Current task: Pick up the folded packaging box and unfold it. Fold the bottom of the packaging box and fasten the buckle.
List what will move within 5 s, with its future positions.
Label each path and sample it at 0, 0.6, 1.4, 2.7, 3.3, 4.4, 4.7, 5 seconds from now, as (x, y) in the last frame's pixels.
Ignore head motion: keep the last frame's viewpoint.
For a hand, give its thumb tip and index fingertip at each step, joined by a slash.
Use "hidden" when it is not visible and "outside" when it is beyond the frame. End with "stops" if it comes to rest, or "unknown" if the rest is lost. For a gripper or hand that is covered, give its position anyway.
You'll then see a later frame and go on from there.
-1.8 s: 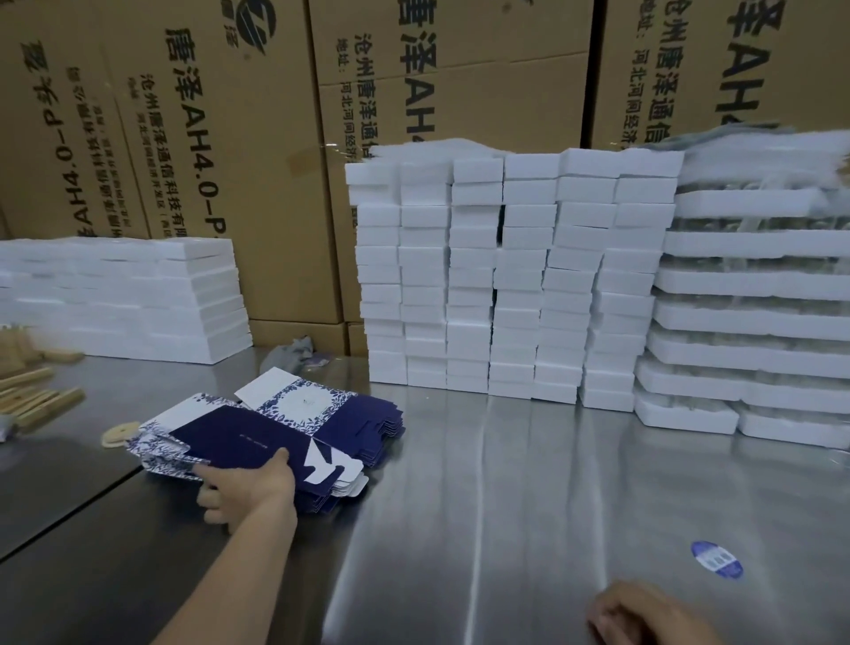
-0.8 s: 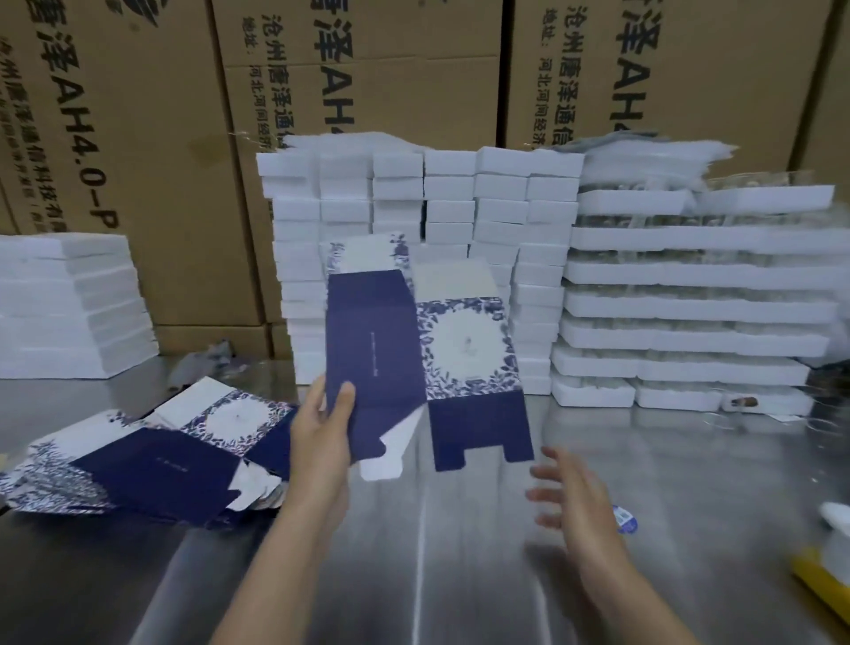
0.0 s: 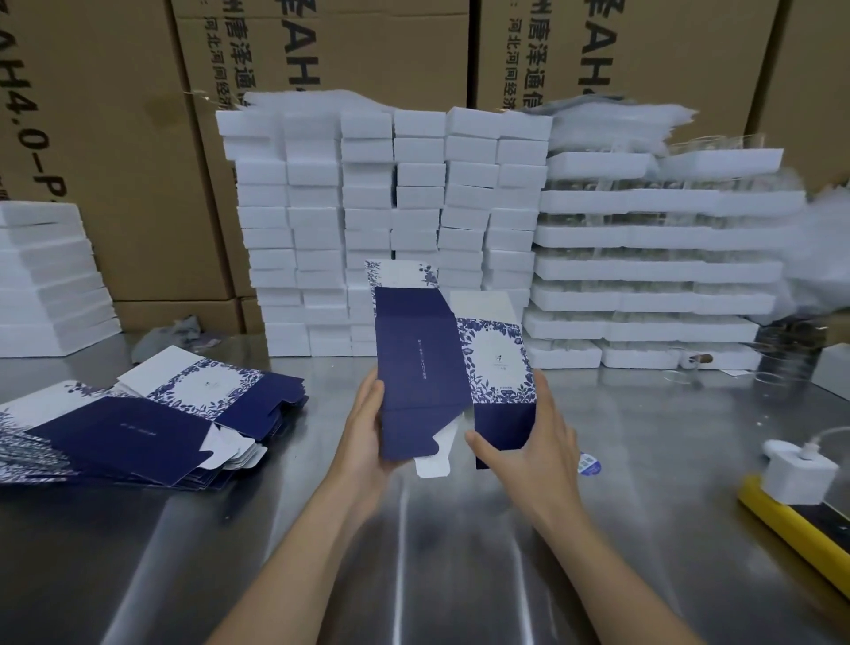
navy and white floral packaging box: (454, 362) (446, 376) (455, 388) (456, 391) (465, 395) (486, 382) (491, 370) (490, 360)
left hand: (386, 376)/(395, 354) (437, 406)/(387, 344) (409, 376)/(412, 411) (436, 418)/(400, 340) (378, 385)/(378, 348) (436, 399)/(426, 350) (447, 407)/(408, 400) (459, 413)/(474, 449)
right hand: (467, 434)/(531, 367) (508, 394)/(474, 396) (495, 410)/(490, 405) (469, 445)/(511, 363) (544, 397)/(551, 366) (507, 396)/(492, 427) (527, 413)/(536, 404) (520, 403)/(526, 397)

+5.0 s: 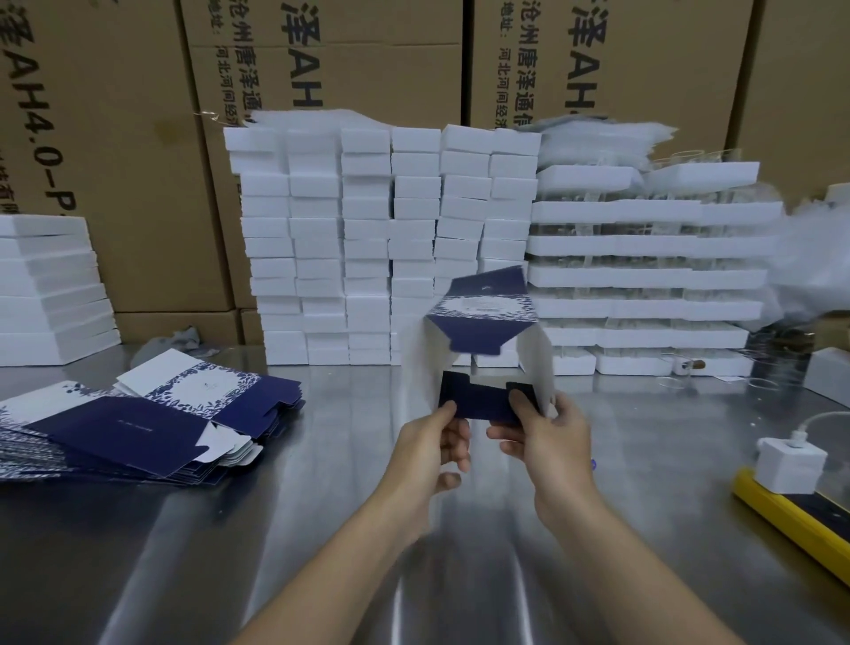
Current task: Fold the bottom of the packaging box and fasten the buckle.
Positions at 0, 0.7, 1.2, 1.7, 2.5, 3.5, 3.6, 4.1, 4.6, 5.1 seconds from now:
navy and white floral packaging box: (483, 352) (465, 332) (471, 352) (464, 352) (444, 375) (493, 354) (492, 348) (477, 351) stops
left hand: (454, 404)/(468, 436) (448, 408)/(450, 432) (452, 417)/(450, 442) (444, 400)/(450, 438) (430, 419)/(438, 441) (469, 419)/(461, 441) (461, 414)/(456, 436) (454, 415)/(452, 440) (442, 418)/(450, 441) (446, 417)/(451, 441)
right hand: (513, 394)/(520, 390) (465, 421)/(473, 442) (483, 424)/(485, 442) (474, 414)/(479, 440) (517, 378)/(486, 417) (493, 398)/(490, 428) (483, 397)/(492, 433) (465, 415)/(470, 443) (499, 405)/(493, 434) (479, 409)/(473, 442)

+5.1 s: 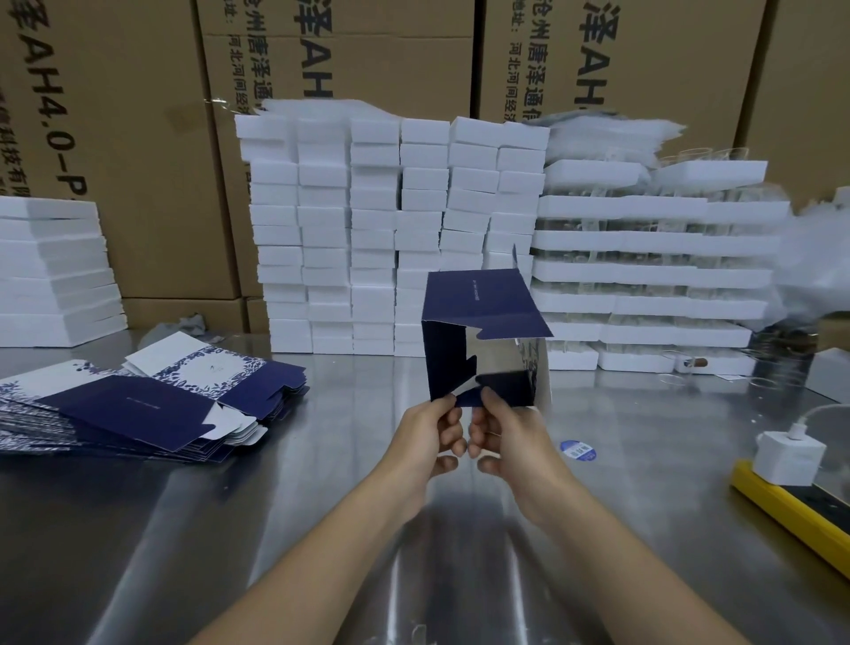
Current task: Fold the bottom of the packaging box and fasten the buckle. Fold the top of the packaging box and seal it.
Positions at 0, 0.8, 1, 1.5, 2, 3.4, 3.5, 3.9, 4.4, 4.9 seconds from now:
navy and white floral packaging box: (481, 339) (455, 384) (474, 389) (455, 405) (420, 340) (461, 334) (466, 334) (482, 343) (487, 373) (472, 358)
left hand: (450, 401)/(454, 424) (419, 415)/(421, 346) (420, 410)/(444, 362) (432, 378)/(420, 396) (409, 368)/(416, 374) (448, 387)/(451, 426) (448, 383)/(454, 426) (452, 388)/(460, 430) (448, 416)/(417, 334) (465, 415)/(445, 361)
right hand: (482, 394)/(475, 426) (498, 376)/(495, 364) (533, 362)/(507, 375) (490, 375)/(501, 349) (452, 398)/(456, 421) (480, 401)/(477, 426) (486, 406)/(480, 427) (497, 383)/(493, 375) (531, 375)/(535, 362) (507, 401)/(489, 377)

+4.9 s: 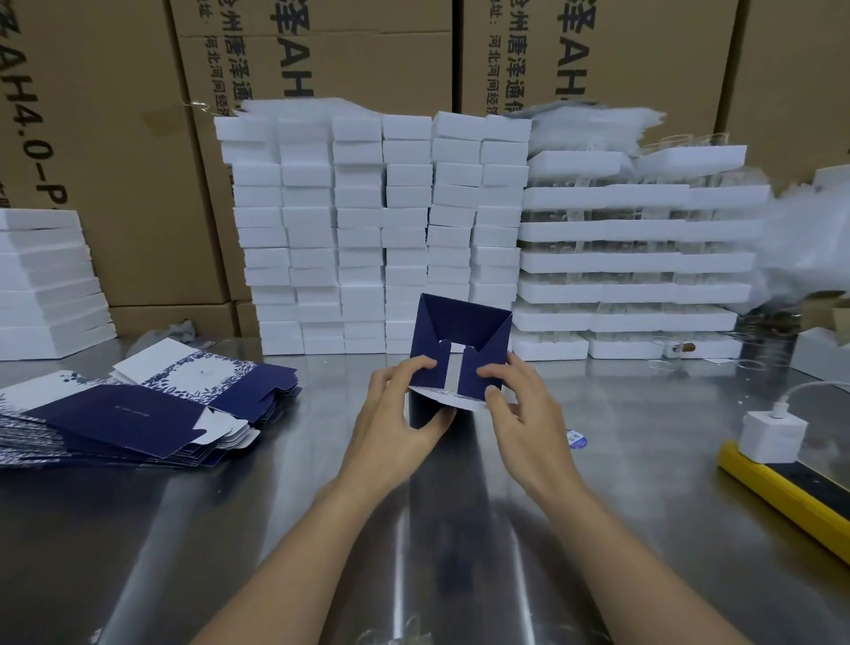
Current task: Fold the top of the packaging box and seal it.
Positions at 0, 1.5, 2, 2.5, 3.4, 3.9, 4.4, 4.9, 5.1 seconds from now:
navy and white floral packaging box: (460, 352) (454, 378) (455, 381) (459, 360) (435, 365) (444, 368) (516, 365) (523, 364) (502, 370)
left hand: (454, 409)/(433, 356) (438, 381)/(406, 364) (437, 387)/(408, 369) (407, 355)/(423, 358) (372, 348)/(385, 368) (372, 356)/(389, 359) (426, 352)/(461, 375) (432, 355)/(448, 335) (428, 360)/(425, 322)
right hand: (495, 393)/(477, 370) (473, 384)/(502, 355) (471, 388)/(502, 359) (516, 351)/(498, 363) (521, 362)/(497, 371) (526, 383)/(514, 359) (495, 417)/(470, 378) (479, 401)/(459, 379) (476, 364)/(464, 341)

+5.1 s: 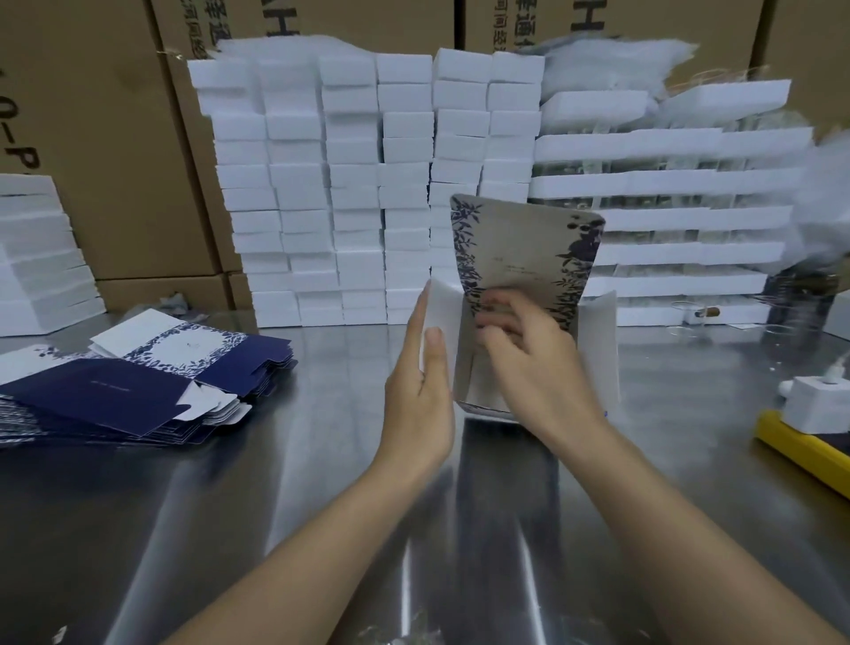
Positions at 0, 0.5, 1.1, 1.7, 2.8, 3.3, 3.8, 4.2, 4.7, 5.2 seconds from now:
navy and white floral packaging box: (518, 332) (507, 350) (433, 330) (470, 293) (435, 306) (447, 317) (496, 301) (517, 290) (474, 302) (468, 295)
left hand: (433, 323)/(428, 280) (472, 329)/(441, 315) (412, 352)/(396, 361) (438, 340)/(454, 406) (405, 358)/(455, 356) (413, 361)/(432, 360) (426, 329)/(419, 305) (484, 340)/(476, 351) (432, 356)/(479, 357) (441, 350)/(477, 406)
right hand: (488, 327)/(473, 301) (509, 319)/(482, 321) (412, 374)/(429, 421) (449, 356)/(445, 399) (474, 357)/(464, 383) (539, 295)/(517, 274) (522, 333)/(528, 332) (513, 327)/(499, 343) (500, 349)/(501, 380) (467, 349)/(464, 392)

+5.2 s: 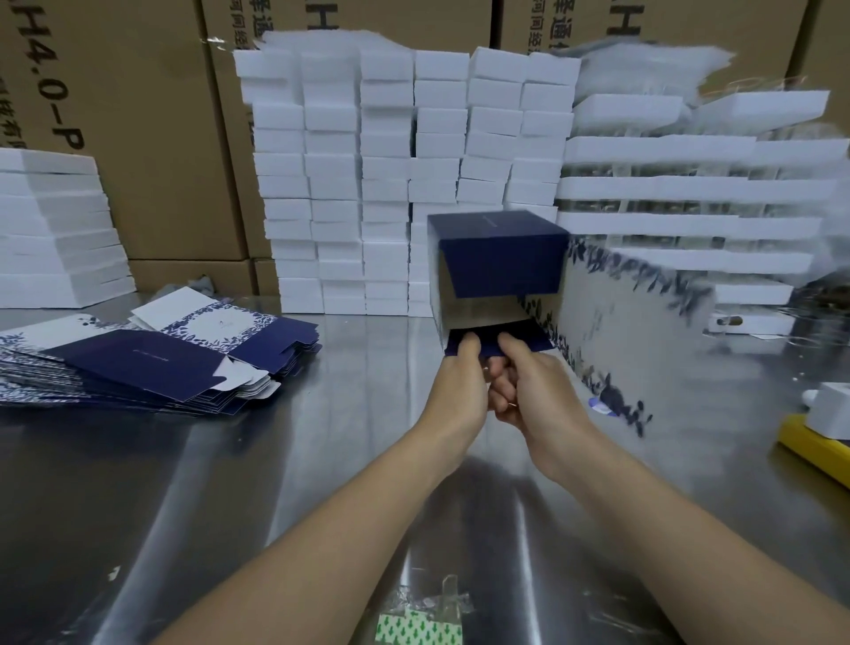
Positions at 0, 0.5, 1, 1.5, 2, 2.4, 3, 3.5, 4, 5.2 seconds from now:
navy and white floral packaging box: (502, 283) (490, 290) (467, 304) (485, 337) (495, 364) (511, 375) (520, 380) (506, 379) (500, 391) (479, 380)
left hand: (471, 336)/(506, 390) (473, 339)/(518, 356) (412, 311)/(423, 352) (428, 285)/(470, 298) (466, 277)/(465, 315) (493, 298)/(500, 297) (520, 330)/(515, 326) (506, 326)/(460, 225) (497, 347)/(477, 263) (484, 344)/(482, 330)
right hand: (497, 336)/(493, 377) (525, 336)/(515, 373) (554, 349)/(554, 334) (530, 316)/(516, 319) (555, 268)/(543, 326) (554, 269)/(525, 286) (557, 261)/(528, 282) (541, 284)/(548, 244) (528, 331)/(535, 265) (494, 352)/(491, 336)

